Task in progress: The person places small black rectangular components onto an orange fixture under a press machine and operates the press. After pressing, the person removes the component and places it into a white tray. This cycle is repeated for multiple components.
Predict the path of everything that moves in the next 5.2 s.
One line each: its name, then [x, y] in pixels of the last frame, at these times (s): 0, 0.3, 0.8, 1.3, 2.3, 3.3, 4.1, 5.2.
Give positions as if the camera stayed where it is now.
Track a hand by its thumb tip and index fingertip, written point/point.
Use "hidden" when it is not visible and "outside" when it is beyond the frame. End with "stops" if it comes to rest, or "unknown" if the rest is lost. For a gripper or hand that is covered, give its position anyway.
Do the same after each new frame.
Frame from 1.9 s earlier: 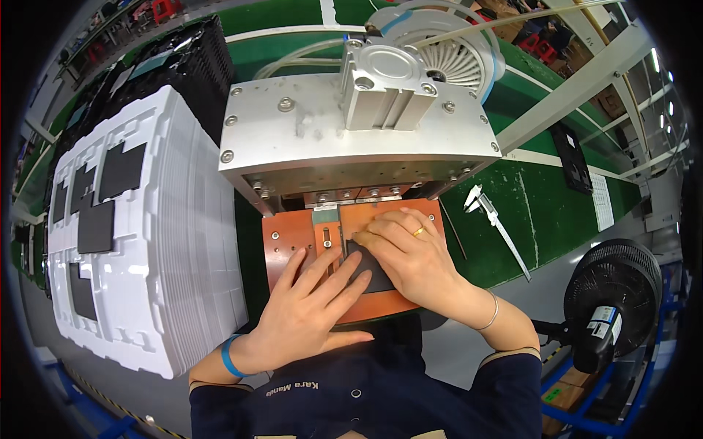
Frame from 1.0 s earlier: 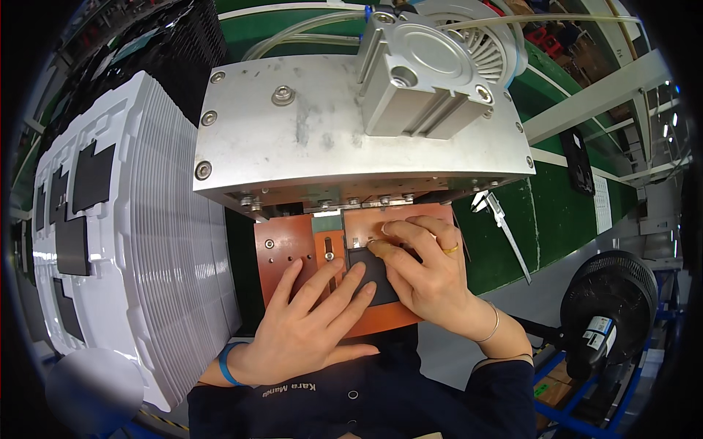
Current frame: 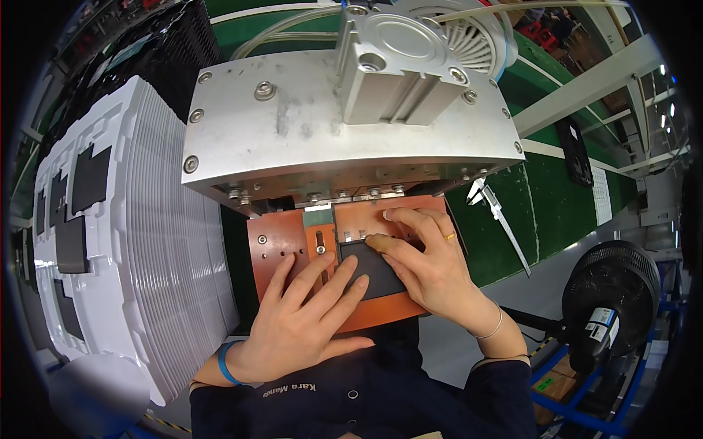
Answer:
black L-shaped component: [373, 271] [374, 271] [365, 238] [365, 241] [363, 237] [396, 302] [72, 376] [49, 304]
black L-shaped component: [70, 245] [70, 245] [70, 245] [70, 245] [70, 245] [70, 245] [70, 245] [383, 289]
left hand: [366, 345]/[358, 286] [367, 343]/[359, 283] [372, 332]/[354, 258] [374, 331]/[356, 263] [366, 327]/[359, 260] [380, 301]/[376, 292] unknown
right hand: [392, 258]/[378, 243] [394, 254]/[382, 229] [385, 269]/[384, 242] [384, 273]/[387, 246] [386, 262]/[391, 243] [420, 286]/[437, 270] [352, 262]/[342, 240] [395, 308]/[395, 279]

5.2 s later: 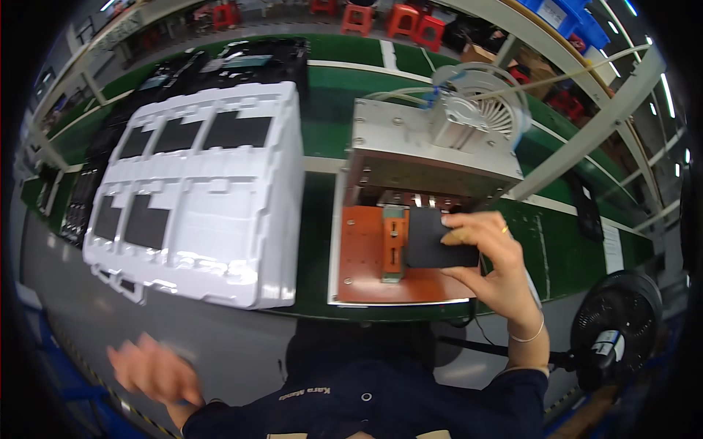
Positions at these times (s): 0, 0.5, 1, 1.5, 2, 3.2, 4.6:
black L-shaped component: [436, 244] [414, 264] [415, 267] [416, 258] [413, 240] [416, 239] [193, 238]
white plastic tray: [185, 181] [185, 181] [185, 181] [185, 181] [185, 181] [185, 181] [168, 186]
left hand: [184, 391]/[154, 349] [409, 321]/[411, 272] [405, 326]/[409, 278] [406, 324]/[404, 269] [413, 307]/[409, 258] [408, 311]/[412, 260] [106, 191]/[102, 195]
right hand: [439, 273]/[443, 240] [419, 260]/[413, 242] [419, 258]/[410, 238] [425, 285]/[428, 260] [424, 267]/[427, 244] [428, 264]/[431, 245] [253, 317]/[224, 273]

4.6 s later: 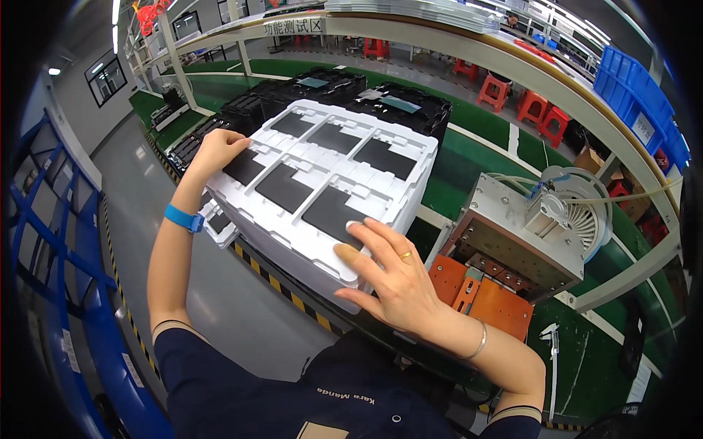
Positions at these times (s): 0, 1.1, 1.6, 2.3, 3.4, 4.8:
black L-shaped component: [242, 167] [170, 168] [187, 199] [230, 215] hidden hidden
black L-shaped component: [333, 214] [289, 154] [248, 148] hidden hidden hidden
white plastic tray: [319, 170] [235, 134] [205, 164] [228, 183] [223, 230] hidden
black L-shaped component: hidden [383, 161] [383, 161] [383, 161] [384, 152] [477, 321]
left hand: [250, 143]/[242, 144] [174, 124]/[188, 128] [165, 186]/[169, 189] [216, 211]/[202, 214] [331, 113]/[319, 116] [439, 370]/[463, 333]
right hand: [337, 296]/[339, 252] [385, 261]/[401, 217] [396, 249]/[409, 212] [398, 255]/[410, 218] [388, 164]/[403, 139] [483, 319]/[485, 297]

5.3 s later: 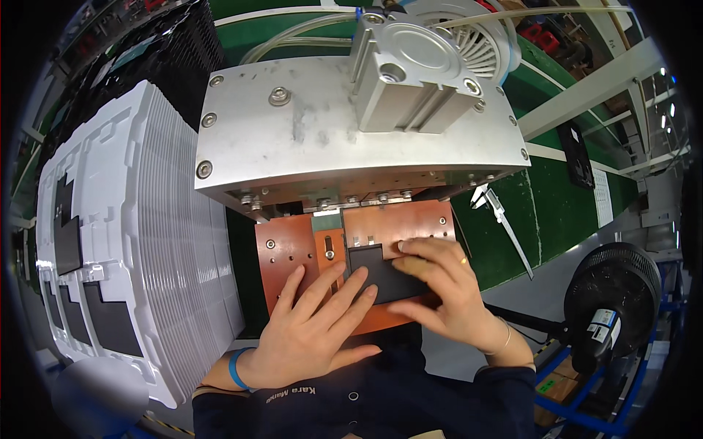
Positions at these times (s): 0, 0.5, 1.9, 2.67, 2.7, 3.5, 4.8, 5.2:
black L-shaped component: [379, 278] [372, 240] [380, 257] [374, 243] [374, 243] [417, 278] outside [36, 228]
left hand: [374, 349]/[367, 292] [377, 330]/[364, 263] [374, 337]/[369, 274] [368, 325]/[368, 269] [368, 323]/[368, 268] [379, 284]/[371, 265] [196, 425]/[184, 433] [36, 205]/[35, 199]
right hand: [396, 292]/[399, 260] [389, 268]/[392, 240] [389, 279]/[400, 255] [392, 272]/[401, 251] [391, 271]/[400, 249] [427, 267]/[447, 250] [429, 215]/[432, 196] [239, 281]/[211, 265]

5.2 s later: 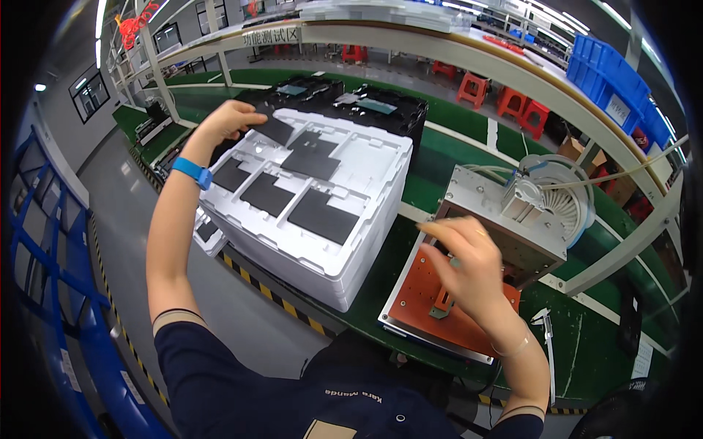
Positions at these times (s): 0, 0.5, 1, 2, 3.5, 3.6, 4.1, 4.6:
black L-shaped component: [274, 130] [287, 136] [280, 140] [281, 132] stops
red earbud case: hidden [642, 140] [642, 140] [642, 140] hidden hidden [553, 398] [494, 397]
left hand: [266, 119]/[257, 115] [299, 139]/[285, 117] [300, 141]/[270, 113] [270, 138]/[273, 124] [573, 260]/[623, 223] [617, 293]/[653, 245] [544, 407]/[563, 387] [490, 406]/[515, 383]
right hand: [425, 248]/[427, 228] [312, 182]/[319, 159] [315, 184]/[326, 165] [604, 137]/[619, 117] unknown

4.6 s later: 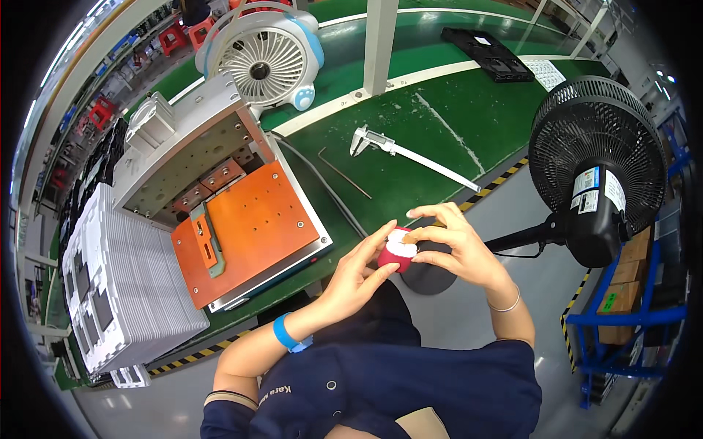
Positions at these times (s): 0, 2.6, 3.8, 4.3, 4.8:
red earbud case: [397, 251] [398, 278] [374, 269] [372, 275] [373, 277]
left hand: [394, 269]/[393, 225] [392, 268]/[396, 277] [367, 287]/[372, 264] [364, 287]/[353, 248] [367, 290]/[356, 251]
right hand: [415, 264]/[411, 244] outside/[518, 429] [368, 293]/[382, 241] [368, 291]/[371, 258] [370, 294]/[370, 256]

